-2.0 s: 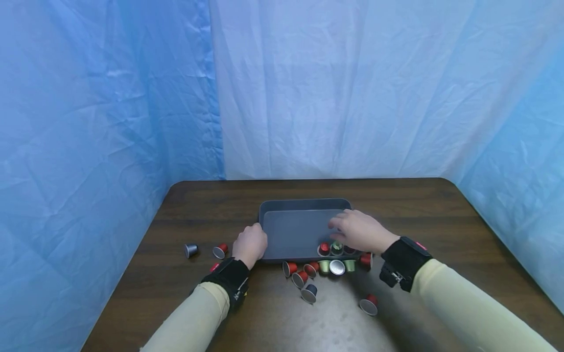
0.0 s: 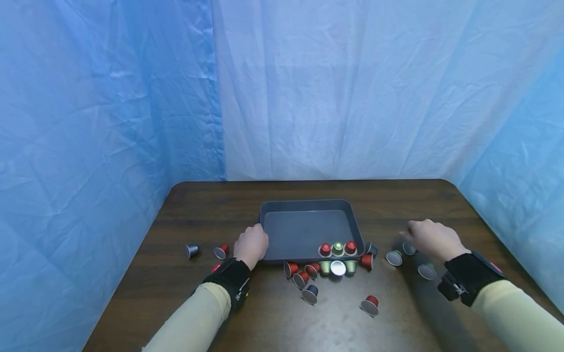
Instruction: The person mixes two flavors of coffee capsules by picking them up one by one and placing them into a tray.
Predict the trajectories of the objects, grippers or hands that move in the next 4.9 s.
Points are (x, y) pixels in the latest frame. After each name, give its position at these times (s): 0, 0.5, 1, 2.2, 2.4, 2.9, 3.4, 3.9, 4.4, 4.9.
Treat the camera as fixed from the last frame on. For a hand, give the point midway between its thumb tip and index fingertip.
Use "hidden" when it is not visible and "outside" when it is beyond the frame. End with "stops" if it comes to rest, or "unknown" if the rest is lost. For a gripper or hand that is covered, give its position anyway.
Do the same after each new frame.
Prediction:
dark blue coffee capsule: (410, 248) (410, 248) (411, 250) (410, 240) (409, 238) (401, 230) (391, 227) (385, 225) (380, 225) (369, 225)
right hand: (403, 240) (405, 246) (404, 245) (403, 247) (404, 245) (392, 233) (381, 229) (374, 228) (369, 227) (361, 226)

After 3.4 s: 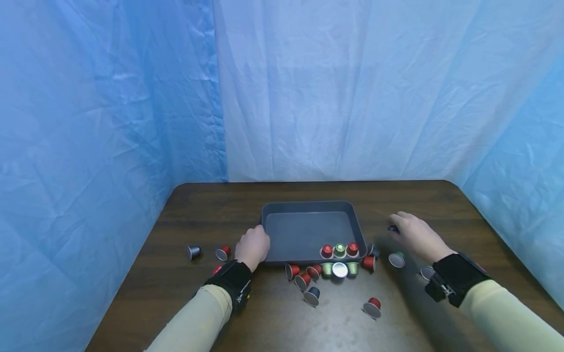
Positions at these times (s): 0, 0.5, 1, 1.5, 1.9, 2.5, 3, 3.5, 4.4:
dark blue coffee capsule: (393, 229) (387, 227) (382, 226) (371, 226) (360, 225) (345, 228) (334, 231) (320, 239) (312, 249)
right hand: (383, 231) (377, 229) (371, 228) (363, 227) (353, 227) (337, 230) (328, 235) (316, 240) (308, 249)

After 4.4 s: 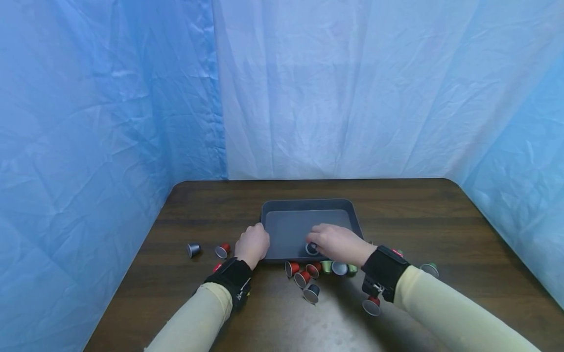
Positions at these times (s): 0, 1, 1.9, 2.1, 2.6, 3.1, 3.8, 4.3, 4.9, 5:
right hand: (307, 247) (309, 251) (324, 236) (331, 233) (353, 231) (363, 235) (368, 247) (366, 249) (361, 248) (360, 248)

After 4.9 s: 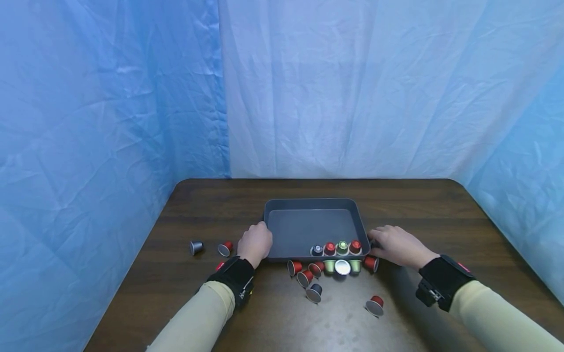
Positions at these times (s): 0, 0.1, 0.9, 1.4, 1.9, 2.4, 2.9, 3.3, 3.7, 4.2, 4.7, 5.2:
dark blue coffee capsule: (375, 243) (374, 243) (374, 237) (372, 233) (369, 232) (361, 234) (354, 235) (347, 236) (336, 238) (323, 240) (313, 242) (310, 244)
right hand: (364, 248) (364, 247) (366, 242) (366, 237) (362, 236) (355, 237) (348, 238) (341, 239) (331, 240) (318, 241) (309, 243) (306, 245)

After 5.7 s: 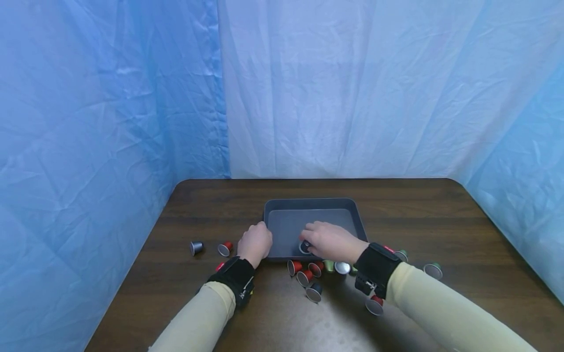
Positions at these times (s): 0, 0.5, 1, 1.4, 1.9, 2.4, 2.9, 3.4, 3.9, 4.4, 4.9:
right hand: (302, 247) (301, 249) (301, 250) (302, 249) (312, 242) (343, 233) (370, 236) (389, 246) (391, 251) stops

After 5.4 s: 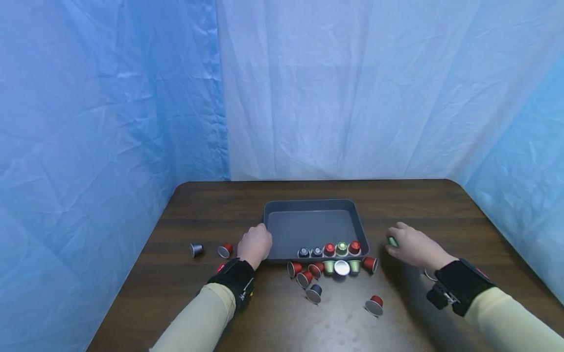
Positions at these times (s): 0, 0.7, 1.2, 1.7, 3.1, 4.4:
green coffee capsule: (393, 242) (383, 230) (375, 228) (368, 226) (335, 230) (305, 239)
right hand: (383, 244) (372, 233) (365, 233) (359, 231) (326, 233) (299, 241)

